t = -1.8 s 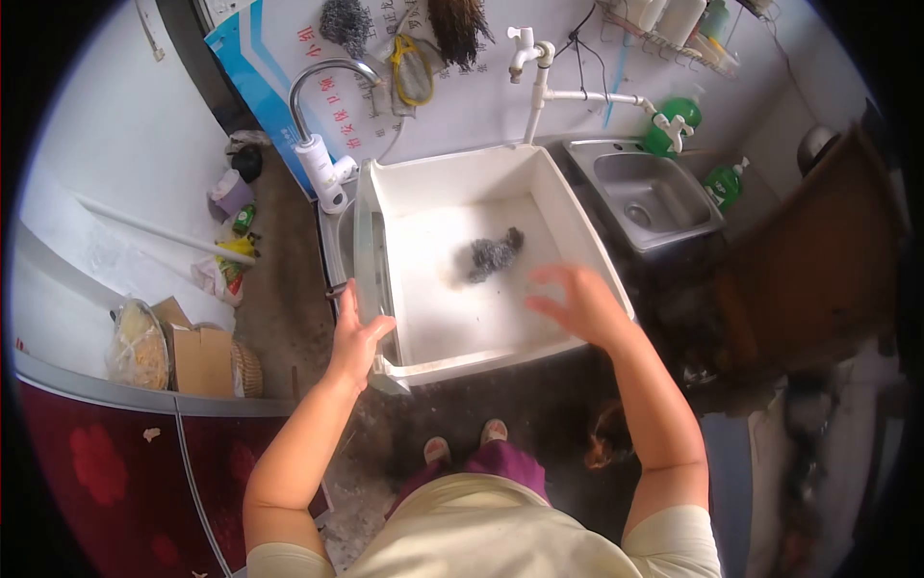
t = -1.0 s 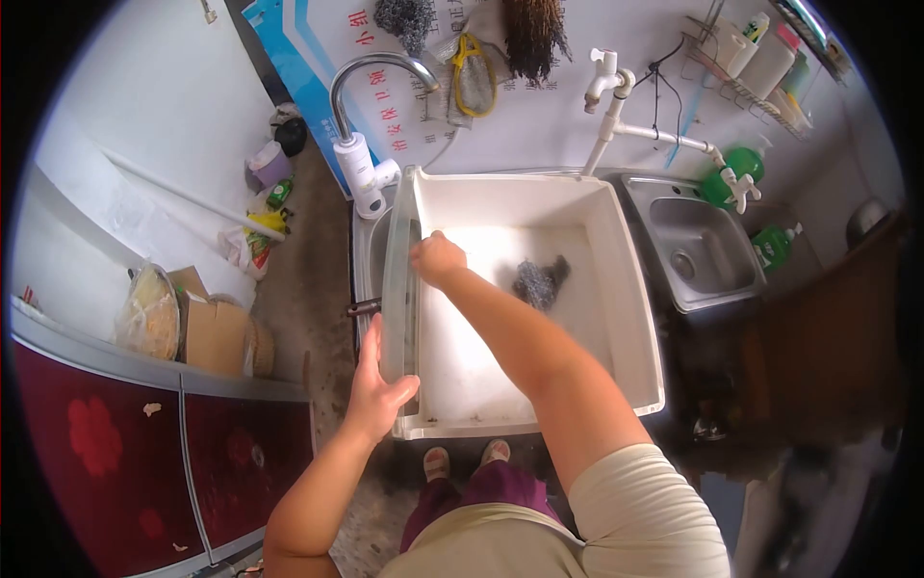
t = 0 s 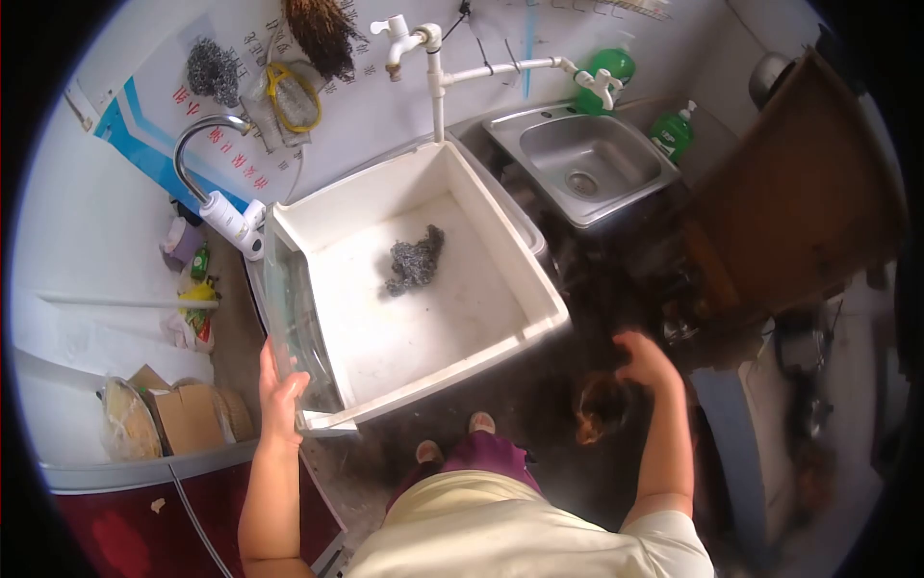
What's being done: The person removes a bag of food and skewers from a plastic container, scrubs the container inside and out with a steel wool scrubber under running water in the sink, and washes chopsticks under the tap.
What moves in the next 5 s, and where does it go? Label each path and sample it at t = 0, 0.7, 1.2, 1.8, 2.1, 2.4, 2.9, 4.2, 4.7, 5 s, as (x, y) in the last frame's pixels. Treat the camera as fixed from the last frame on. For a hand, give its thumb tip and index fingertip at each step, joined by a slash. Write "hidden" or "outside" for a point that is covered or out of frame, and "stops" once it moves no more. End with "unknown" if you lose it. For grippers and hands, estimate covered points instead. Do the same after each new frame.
white plastic drawer container: (409, 282) (400, 281) (399, 276) (541, 211) (553, 190) (545, 185) stops
bunch of red-brown chopsticks: hidden hidden hidden (368, 325) (368, 325) (368, 325) (368, 325) (368, 325) (380, 324) (362, 299)
metal ladle with dark handle: hidden hidden hidden (345, 296) (345, 296) (345, 296) (330, 292) (313, 286) (324, 288) (325, 288)
white floral bowl: hidden hidden hidden (387, 284) (387, 284) (387, 284) (378, 281) (350, 261) stops
left hand: (300, 374)/(279, 331) (305, 380)/(280, 339) (311, 389)/(279, 343) (472, 258)/(437, 216) (494, 215)/(461, 198) (404, 276)/(393, 254) (309, 307)/(304, 310) (280, 305)/(283, 305) (290, 304)/(292, 300) (290, 292)/(294, 288)
right hand: (616, 352)/(614, 334) (535, 291)/(545, 265) (538, 300)/(540, 281) (672, 235)/(671, 226) (668, 204)/(677, 193) (541, 268)/(536, 252) (406, 284)/(408, 279) (402, 287)/(400, 285) (409, 321)/(408, 321) (397, 311)/(392, 313)

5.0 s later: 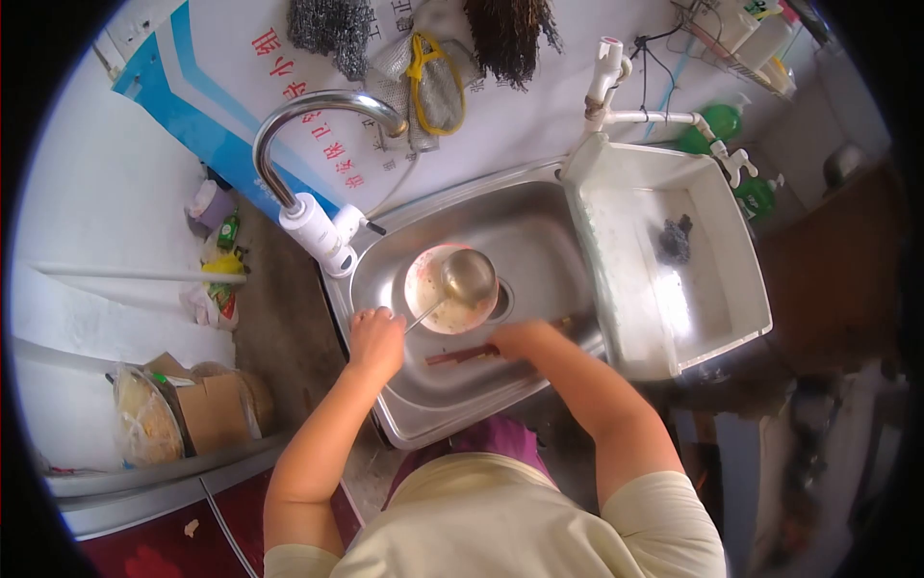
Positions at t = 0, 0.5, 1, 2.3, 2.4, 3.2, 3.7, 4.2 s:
bunch of red-brown chopsticks: (484, 350) (490, 312) (473, 306) (840, 291) (832, 271) (787, 188) (783, 186) (793, 192)
metal ladle with dark handle: (422, 318) (441, 338) stops
left hand: (394, 331)/(397, 325) (434, 321)/(444, 307) (480, 293)/(490, 287) (812, 275)/(810, 273) (804, 255)/(803, 256) (765, 181)/(765, 183) (759, 179)/(762, 182) (765, 174)/(770, 188)
right hand: (504, 355)/(495, 354) (474, 324)/(472, 316) (461, 311)/(457, 295) (811, 300)/(806, 297) (807, 282)/(802, 279) (770, 165)/(762, 169) (767, 169)/(761, 176) (800, 182)/(795, 181)

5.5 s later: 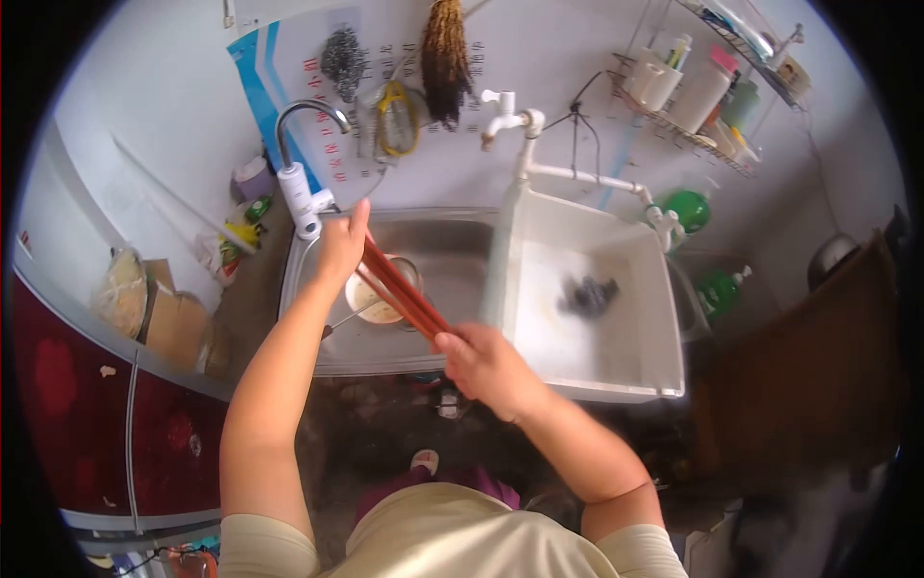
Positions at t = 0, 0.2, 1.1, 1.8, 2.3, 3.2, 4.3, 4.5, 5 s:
bunch of red-brown chopsticks: (401, 293) (373, 317) (353, 268) (344, 271) (315, 265) (328, 259) (368, 224) stops
left hand: (363, 202)/(367, 236) (352, 243)/(344, 262) (320, 283)/(317, 280) (333, 279)/(324, 304) (301, 282)/(295, 301) (317, 266)/(317, 292) (383, 245)/(383, 242) (381, 240)/(385, 239) (377, 246)/(385, 248)
right hand: (440, 335)/(434, 349) (404, 349)/(394, 359) (403, 243)/(399, 258) (382, 219)/(369, 232) (338, 220)/(331, 228) (352, 219)/(344, 221) (356, 190)/(355, 201) (357, 192)/(352, 196) (365, 200)/(367, 205)

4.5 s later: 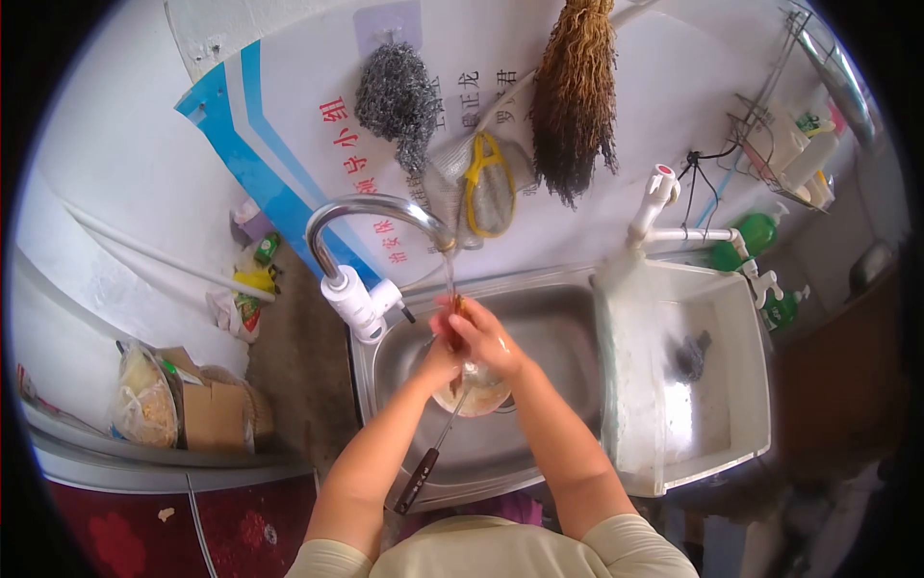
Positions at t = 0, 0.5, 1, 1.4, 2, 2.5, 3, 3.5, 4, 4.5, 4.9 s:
bunch of red-brown chopsticks: (456, 332) (458, 340) (443, 341) (456, 334) (449, 313) (465, 337) (458, 330) (467, 323) (452, 322) (452, 321) (466, 334)
left hand: (474, 340)/(475, 332) (477, 355)/(484, 351) (459, 352)/(466, 357) (467, 317)/(480, 325) (474, 312)/(477, 342) (432, 257)/(449, 284) (456, 302)/(466, 284) (448, 311)/(469, 296) (458, 312)/(466, 304) (444, 288)/(457, 305) (444, 263)/(462, 287)
right hand: (454, 310)/(441, 308) (460, 310)/(460, 312) (510, 269)/(515, 264) (497, 370)/(502, 368) (494, 333)/(471, 355) (491, 342)/(480, 366) (462, 313)/(453, 302) (477, 300)/(472, 283) (453, 326)/(460, 297) (458, 348)/(468, 313) (466, 358)/(471, 363)

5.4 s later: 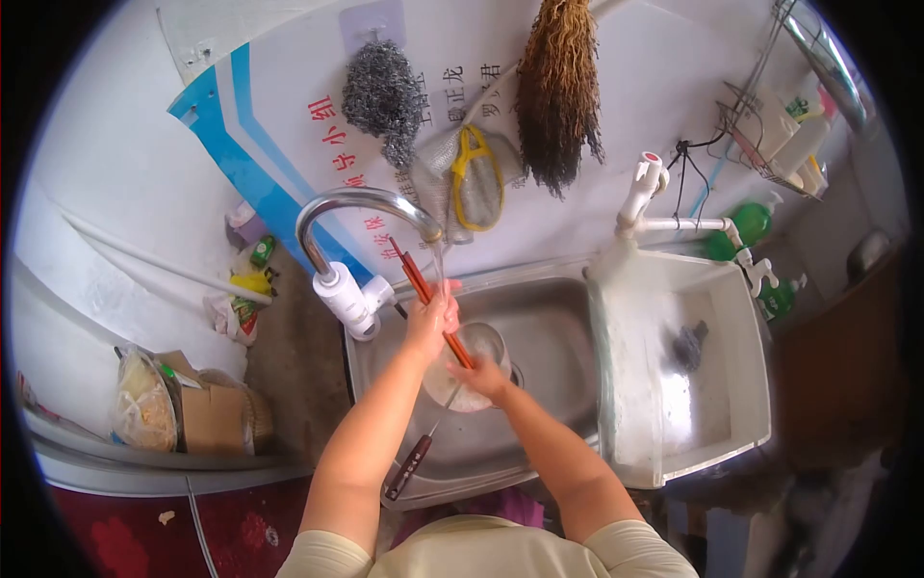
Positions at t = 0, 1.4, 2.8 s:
bunch of red-brown chopsticks: (437, 314) (451, 330) (426, 341)
left hand: (444, 279)/(457, 291) (448, 276)/(468, 293) (440, 343)/(451, 350)
right hand: (445, 365)/(454, 368) (442, 349)/(444, 353) (437, 379)/(436, 375)

